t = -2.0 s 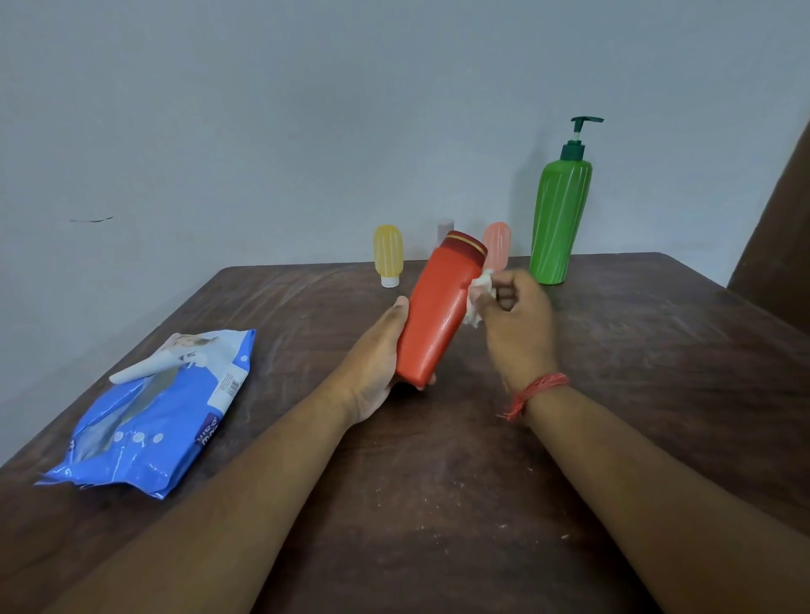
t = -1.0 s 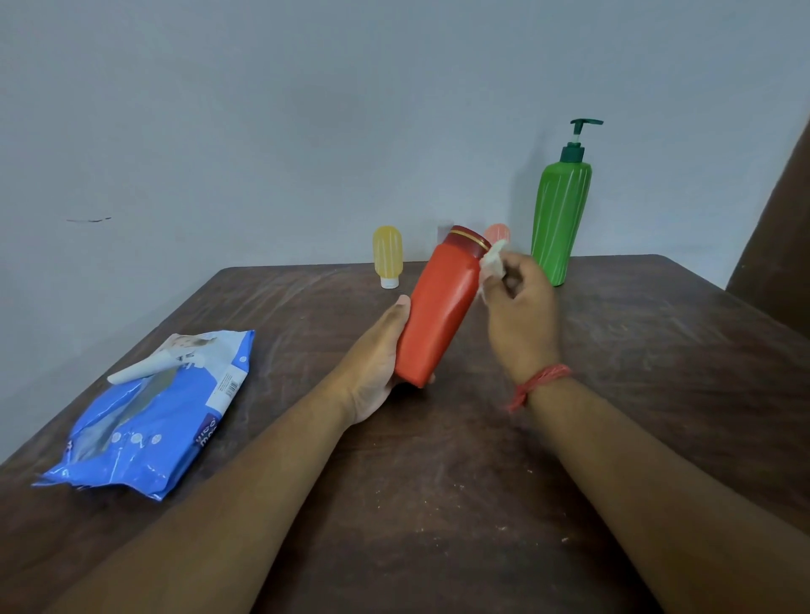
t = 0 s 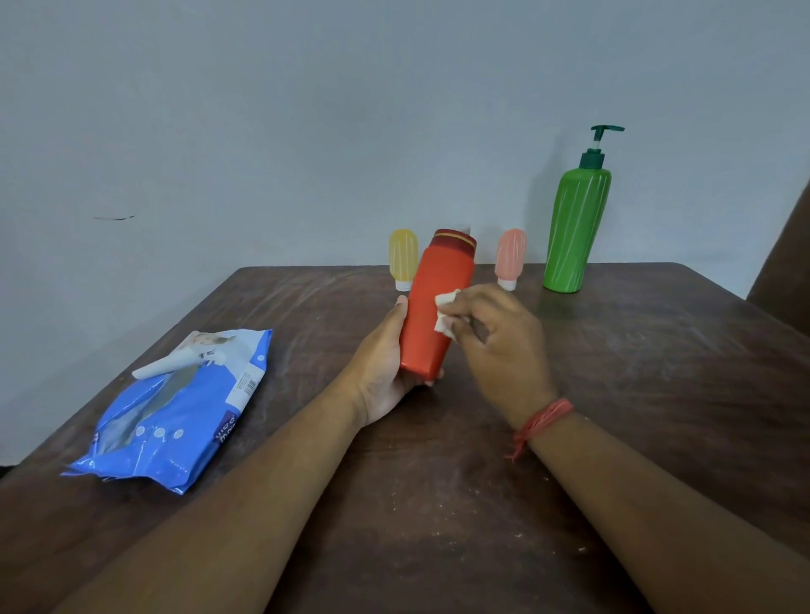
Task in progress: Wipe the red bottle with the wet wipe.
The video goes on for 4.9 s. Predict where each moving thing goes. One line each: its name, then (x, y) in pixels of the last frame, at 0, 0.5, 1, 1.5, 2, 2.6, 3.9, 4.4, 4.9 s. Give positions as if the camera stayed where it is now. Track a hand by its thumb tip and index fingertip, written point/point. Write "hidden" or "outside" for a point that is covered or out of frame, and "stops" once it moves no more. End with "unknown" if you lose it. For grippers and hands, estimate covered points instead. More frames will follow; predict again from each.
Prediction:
red bottle: (437, 304) (429, 297) (455, 310) (415, 294) (415, 304) (454, 313) (466, 327) (459, 326) (467, 326)
white wet wipe: (447, 313) (433, 310) (497, 296) (431, 348) (424, 363) (414, 338) (508, 279) (487, 289) (523, 279)
left hand: (409, 295)/(442, 312) (395, 295)/(435, 311) (421, 299)/(451, 322) (378, 294)/(418, 306) (373, 296)/(411, 306) (363, 288)/(435, 314) (404, 293)/(439, 334) (404, 293)/(438, 333) (414, 297)/(445, 334)
right hand: (453, 315)/(445, 303) (447, 324)/(428, 310) (500, 283)/(504, 272) (427, 327)/(422, 338) (421, 353)/(429, 350) (426, 365)/(407, 336) (522, 288)/(511, 282) (497, 309)/(483, 292) (529, 280)/(514, 268)

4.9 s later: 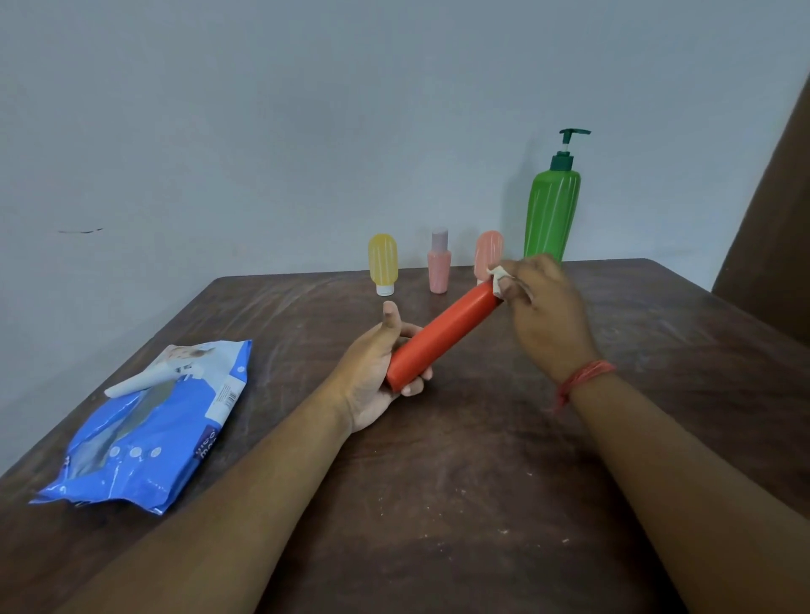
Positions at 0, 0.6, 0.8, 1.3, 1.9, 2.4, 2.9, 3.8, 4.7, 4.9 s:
red bottle: (448, 328) (438, 341) (437, 339) (431, 332) (423, 313) (414, 303) (403, 314) (399, 324) (428, 334) (431, 337)
white wet wipe: (500, 280) (497, 290) (491, 286) (492, 288) (458, 318) (447, 315) (420, 320) (420, 307) (476, 279) (454, 260)
left hand: (394, 301)/(426, 337) (420, 317)/(408, 298) unknown
right hand: (506, 280)/(491, 269) (490, 288)/(492, 286) (484, 298)/(480, 273) (485, 284)/(465, 277) (450, 314)/(438, 326) (436, 315)/(433, 328) (414, 329)/(412, 311) (435, 315)/(423, 305) (475, 279)/(469, 274) (463, 289)/(450, 272)

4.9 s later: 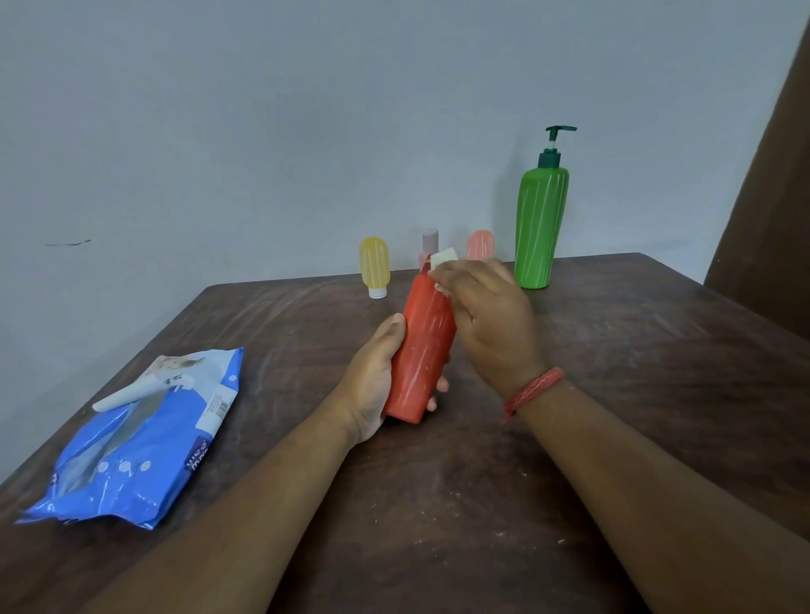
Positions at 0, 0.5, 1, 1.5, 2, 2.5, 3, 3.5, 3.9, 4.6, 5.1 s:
red bottle: (423, 339) (425, 341) (426, 341) (428, 341) (426, 342) (419, 338) (429, 342) (431, 349) (425, 347) (436, 353) (425, 345)
white wet wipe: (443, 261) (421, 271) (427, 280) (466, 271) (431, 279) (440, 291) (477, 281) (427, 280) (429, 291) (463, 273) (457, 270)
left hand: (407, 316)/(431, 321) (411, 317)/(435, 329) (408, 315)/(433, 324) (410, 318)/(431, 323) (409, 317)/(430, 324) (402, 315)/(425, 321) (404, 316)/(432, 329) (415, 321)/(440, 334) (410, 320)/(434, 331) (418, 324)/(442, 334) (406, 320)/(430, 329)
right hand: (453, 290)/(439, 273) (440, 293)/(421, 277) (454, 284)/(439, 268) (462, 287)/(466, 279) (450, 298)/(444, 283) (461, 306)/(448, 299) (476, 284)/(474, 276) (458, 303)/(430, 287) (456, 311)/(433, 297) (473, 289)/(463, 272) (475, 272)/(458, 256)

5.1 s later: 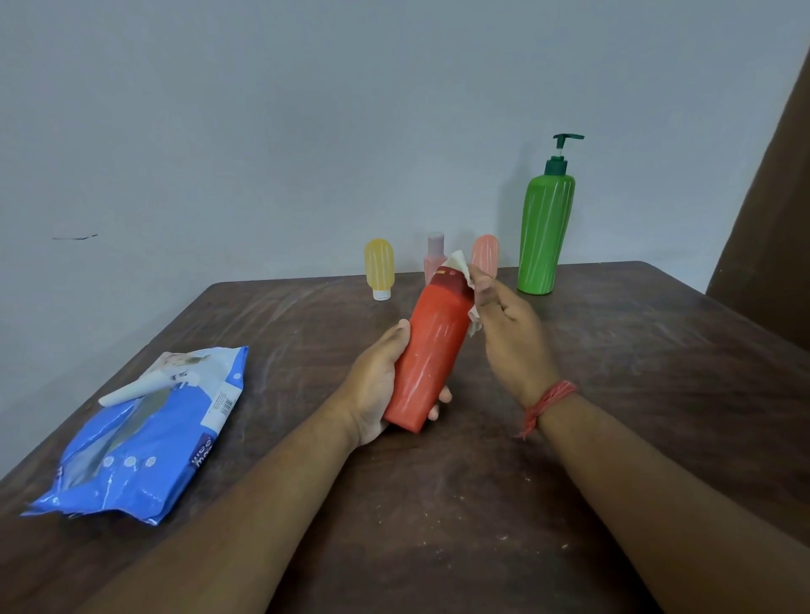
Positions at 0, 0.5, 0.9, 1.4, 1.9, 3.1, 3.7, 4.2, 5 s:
red bottle: (430, 348) (413, 336) (418, 340) (404, 332) (374, 325) (421, 333) (407, 321) (382, 319) (396, 317)
white wet wipe: (464, 273) (445, 297) (461, 299) (438, 343) (411, 382) (399, 330) (376, 364) (381, 364) (380, 351)
left hand: (413, 322)/(435, 332) (390, 310)/(428, 333) (393, 314)/(434, 339) (378, 314)/(411, 326) (348, 314)/(393, 321) (359, 298)/(425, 317) (337, 302)/(400, 330) (335, 301)/(402, 321) (363, 306)/(407, 322)
right hand: (483, 277)/(466, 260) (456, 301)/(449, 294) (458, 297)/(459, 298) (429, 325)/(436, 334) (397, 360)/(402, 358) (427, 359)/(395, 332) (401, 371)/(373, 371) (399, 372)/(382, 365) (404, 370)/(388, 365)

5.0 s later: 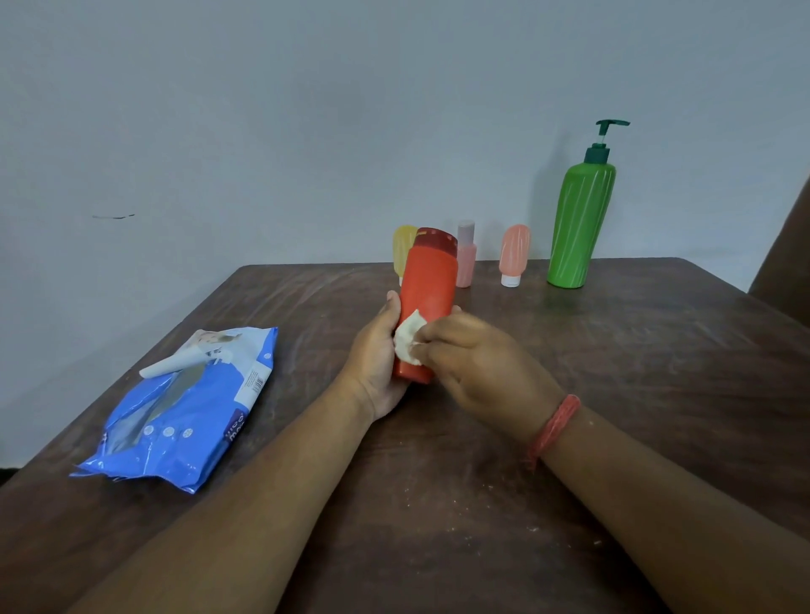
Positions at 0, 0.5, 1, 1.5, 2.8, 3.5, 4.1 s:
red bottle: (425, 304) (427, 306) (427, 303) (432, 308) (449, 322) stops
white wet wipe: (410, 337) (432, 304) (424, 335) (452, 305) (465, 305) (495, 287) (431, 323)
left hand: (393, 292)/(435, 310) (397, 294)/(433, 307) (392, 294)/(428, 308) (401, 293)/(433, 302) (426, 301)/(453, 315) (432, 302)/(457, 319) (398, 283)/(470, 315)
right hand: (434, 357)/(417, 351) (451, 331)/(434, 307) (438, 349)/(428, 339) (467, 315)/(459, 307) (476, 312)/(473, 305) (496, 291)/(506, 287) (449, 336)/(423, 323)

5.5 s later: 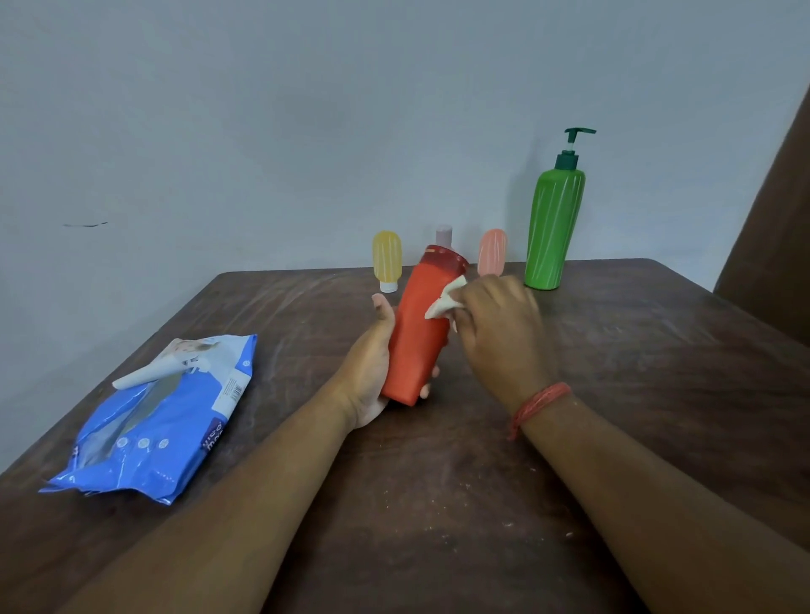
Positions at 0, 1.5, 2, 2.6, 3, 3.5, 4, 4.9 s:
red bottle: (423, 325) (377, 305) (377, 307) (378, 306) (375, 305) (382, 300) (383, 306) (389, 296)
white wet wipe: (447, 299) (403, 344) (405, 342) (405, 341) (416, 339) (413, 335) (416, 336) (401, 312)
left hand: (385, 294)/(446, 323) (355, 288)/(401, 303) (353, 291)/(393, 301) (356, 289)/(400, 303) (351, 289)/(387, 297) (372, 288)/(406, 303) (368, 290)/(402, 301) (361, 294)/(396, 296)
right hand: (458, 307)/(448, 302) (392, 354)/(410, 337) (396, 354)/(407, 334) (394, 351)/(408, 332) (411, 343)/(412, 333) (382, 358)/(420, 328) (396, 340)/(415, 330) (399, 341)/(395, 310)

